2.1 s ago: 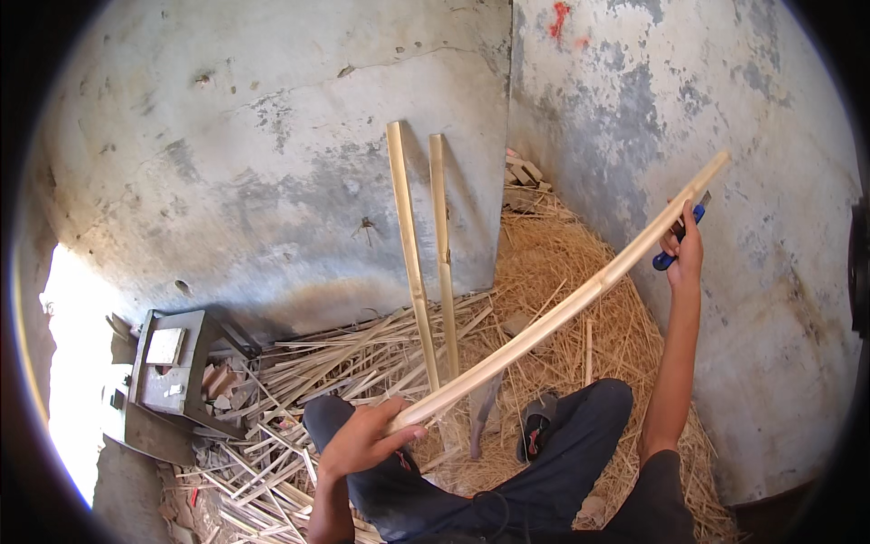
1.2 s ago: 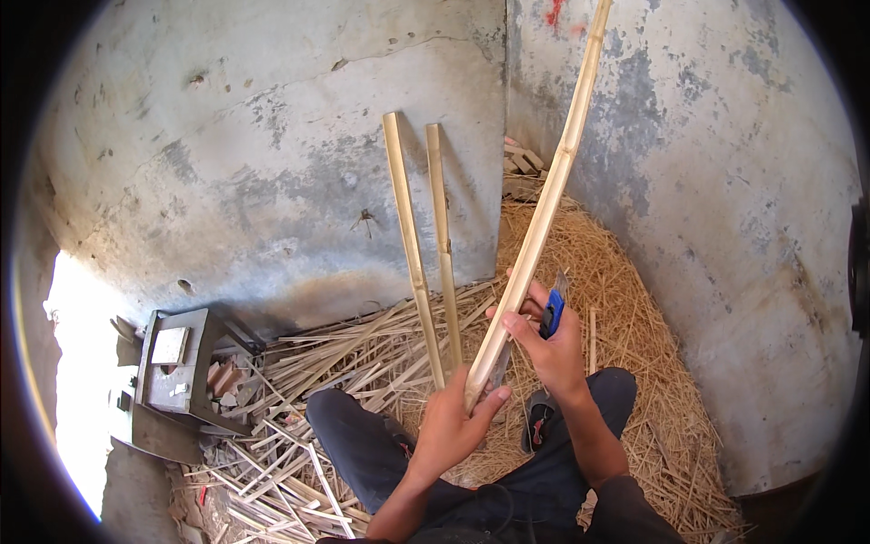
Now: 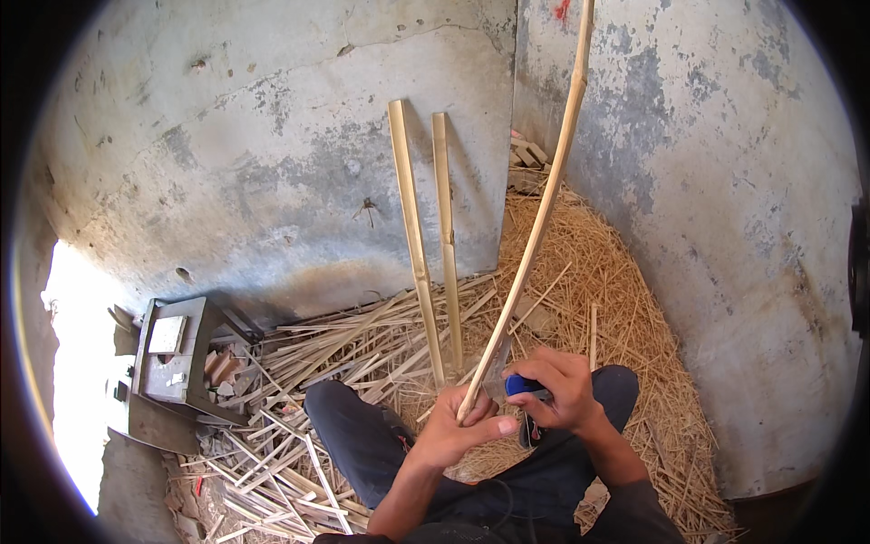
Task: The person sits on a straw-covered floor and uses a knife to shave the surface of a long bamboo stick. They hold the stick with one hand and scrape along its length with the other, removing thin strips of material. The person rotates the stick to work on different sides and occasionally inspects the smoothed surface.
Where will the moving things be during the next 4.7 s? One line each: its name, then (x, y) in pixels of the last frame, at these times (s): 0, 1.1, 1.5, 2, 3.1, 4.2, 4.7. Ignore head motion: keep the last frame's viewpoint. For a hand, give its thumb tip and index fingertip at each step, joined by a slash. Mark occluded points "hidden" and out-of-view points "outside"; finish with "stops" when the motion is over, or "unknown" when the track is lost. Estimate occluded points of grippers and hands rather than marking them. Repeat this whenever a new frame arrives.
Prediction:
long bamboo strip: (551, 194) (524, 189) (530, 183) (535, 178) (534, 190) (551, 197) (583, 204)
blue utility knife: (522, 385) (498, 399) (498, 395) (506, 382) (512, 397) (524, 371) (591, 323)
left hand: (513, 422)/(460, 425) (508, 411)/(497, 423) (499, 401)/(508, 410) (495, 396)/(492, 425) (461, 414)/(476, 430) (499, 394)/(496, 396) (484, 405)/(480, 437)
right hand: (502, 401)/(513, 372) (497, 409)/(491, 376) (495, 404)/(495, 375) (496, 390)/(502, 359) (494, 410)/(506, 383) (511, 379)/(526, 358) (568, 326)/(572, 309)

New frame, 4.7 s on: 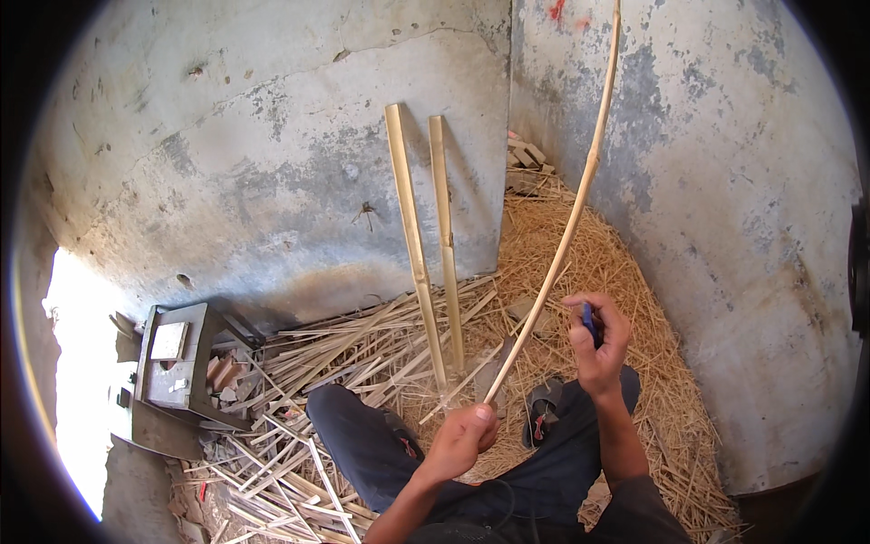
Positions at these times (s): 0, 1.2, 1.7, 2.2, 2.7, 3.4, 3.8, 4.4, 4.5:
long bamboo strip: (579, 204) (497, 197) (468, 203) (546, 200) (554, 199) (560, 203) (585, 243) (588, 225) (585, 220)
blue utility knife: (589, 322) (644, 310) (640, 282) (511, 391) (501, 399) (504, 392) (604, 274) (571, 303) (575, 294)
left hand: (485, 405)/(481, 438) (444, 399)/(448, 430) (428, 397)/(434, 427) (497, 418)/(486, 397) (519, 409)/(487, 386) (498, 399)/(487, 382) (485, 431)/(479, 429) (490, 399)/(471, 391) (503, 398)/(478, 394)
right hand: (566, 326)/(570, 308) (639, 305)/(627, 303) (629, 277)/(621, 277) (496, 407)/(505, 378) (488, 415)/(499, 387) (491, 402)/(504, 381) (598, 277)/(592, 273) (542, 301)/(535, 294) (546, 291)/(537, 280)

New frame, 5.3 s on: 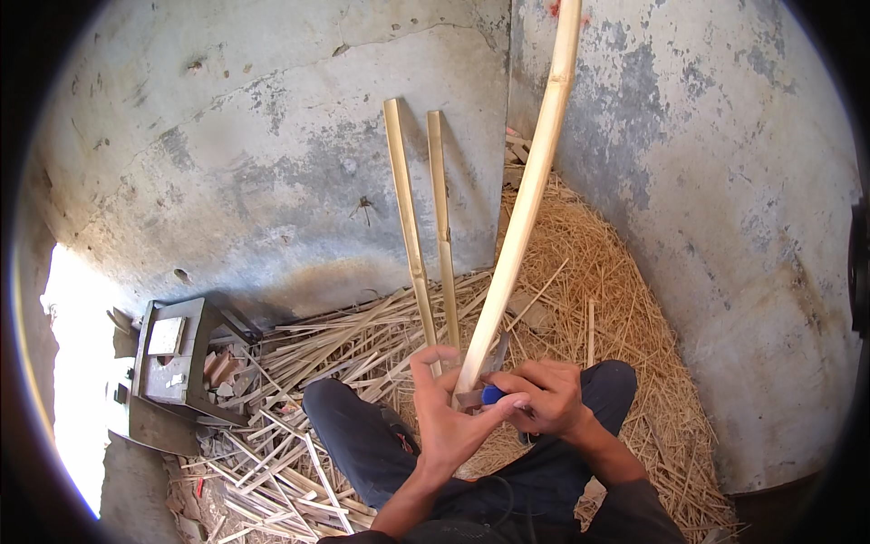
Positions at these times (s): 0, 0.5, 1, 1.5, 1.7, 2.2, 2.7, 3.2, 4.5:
long bamboo strip: (534, 180) (562, 186) (576, 202) (580, 206) (573, 196) (584, 200) (581, 195) (595, 251) (546, 245)
blue utility knife: (498, 396) (499, 392) (532, 365) (539, 380) (507, 398) (503, 391) (501, 386) (637, 252) (546, 328)
left hand: (518, 396)/(465, 361) (520, 391)/(463, 359) (519, 401)/(469, 379) (528, 418)/(464, 381) (529, 409)/(463, 375) (518, 392)/(463, 368) (507, 393)/(455, 376) (459, 432)/(434, 426) (471, 419)/(480, 433)
right hand: (496, 400)/(494, 377) (500, 396)/(494, 372) (524, 365)/(529, 347) (521, 386)/(529, 362) (496, 407)/(502, 382) (499, 398)/(503, 376) (496, 390)/(505, 375) (631, 241)/(624, 243) (522, 326)/(521, 319)

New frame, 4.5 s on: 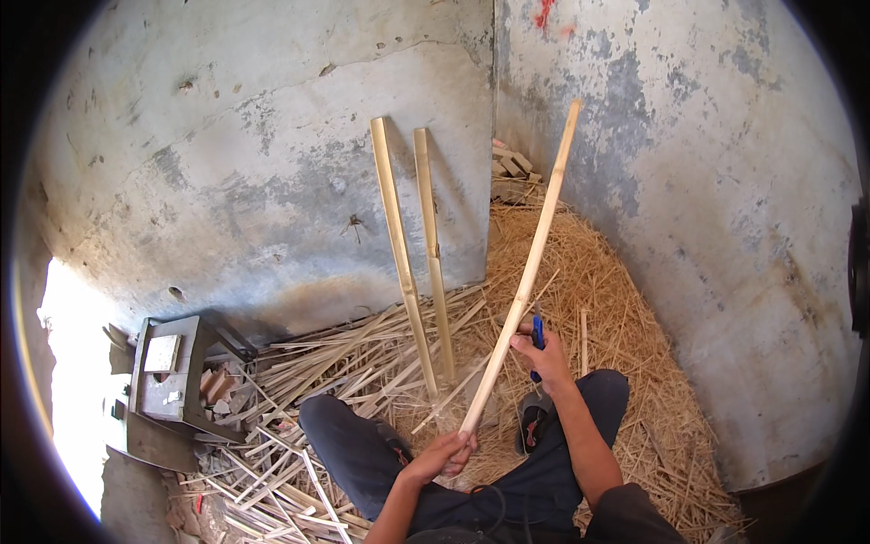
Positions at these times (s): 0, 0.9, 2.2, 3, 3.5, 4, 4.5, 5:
long bamboo strip: (534, 258) (541, 257) (537, 248) (535, 271) (546, 270) (525, 229) (552, 222) (534, 213)
blue utility knife: (537, 340) (534, 340) (536, 342) (536, 340) (552, 327) (552, 325) (551, 324) (525, 379)
left hand: (465, 432)/(475, 446) (477, 428)/(483, 439) (455, 424)/(477, 449) (479, 433)/(480, 440) (489, 425)/(475, 427) (490, 424)/(480, 427) (498, 422)/(484, 422) (510, 411)/(480, 407)
right hand: (512, 339)/(512, 332) (514, 334)/(508, 319) (513, 342)/(508, 324) (517, 333)/(517, 320) (523, 318)/(534, 305) (521, 322)/(526, 291) (509, 330)/(511, 297) (509, 390)/(515, 365)

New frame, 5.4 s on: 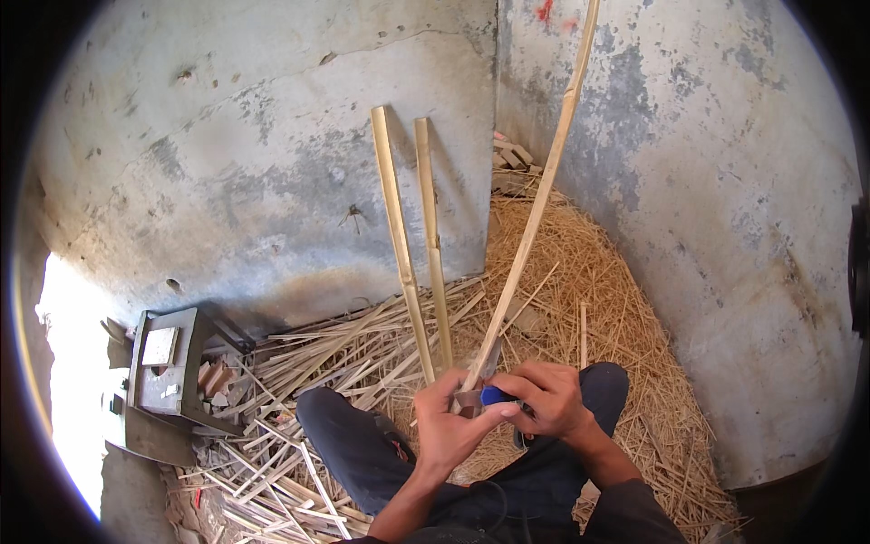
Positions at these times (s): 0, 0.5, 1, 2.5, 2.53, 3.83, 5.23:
long bamboo strip: (542, 197) (533, 197) (545, 196) (516, 215) (514, 216) (490, 191) (522, 234)
blue utility knife: (496, 396) (488, 395) (493, 388) (514, 317) (512, 317) (550, 324) (499, 343)
left hand: (517, 404)/(486, 387) (506, 394)/(481, 380) (499, 393)/(474, 385) (445, 410)/(435, 429) (444, 411)/(435, 429) (433, 407)/(419, 411) (432, 419)/(419, 410)
right hand: (487, 408)/(494, 381) (484, 403)/(491, 381) (483, 397)/(494, 375) (500, 324)/(515, 307) (499, 324)/(514, 307) (527, 320)/(522, 313) (499, 352)/(482, 338)

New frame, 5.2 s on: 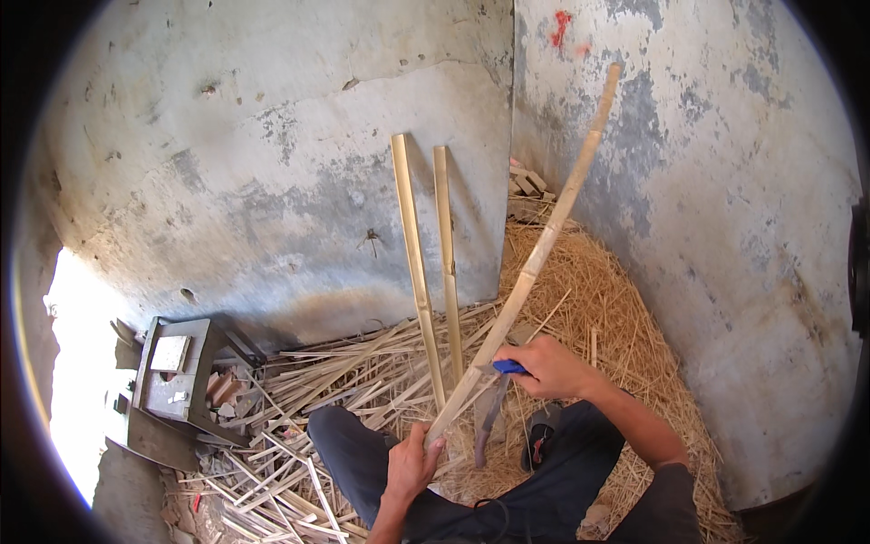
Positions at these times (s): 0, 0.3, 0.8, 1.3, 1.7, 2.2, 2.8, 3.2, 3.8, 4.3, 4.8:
long bamboo strip: (536, 262) (560, 249) (598, 298) (559, 272) (552, 257) (588, 315) (570, 305) (557, 283) (548, 328) (408, 231) (508, 224)
blue utility knife: (511, 367) (512, 381) (543, 388) (570, 340) (521, 355) (574, 366) (589, 360) (560, 320) (590, 332) (640, 263) (572, 318)
left hand: (443, 440)/(430, 431) (438, 439)/(434, 426) (451, 442)/(434, 441) (445, 431)/(424, 434) (446, 428)/(425, 431) (423, 443)/(402, 440) (419, 440)/(397, 438) (419, 435)/(396, 435) (382, 442)/(360, 441) (339, 429)/(341, 442) (432, 404)/(468, 435)
right hand: (511, 376)/(495, 362) (516, 390)/(496, 382) (544, 410)/(545, 414) (549, 360)/(557, 333) (508, 362)/(510, 349) (571, 395)/(574, 407) (578, 384)/(576, 375) (537, 325)/(535, 322) (593, 357)/(585, 368) (625, 262)/(622, 261) (541, 314)/(533, 310)

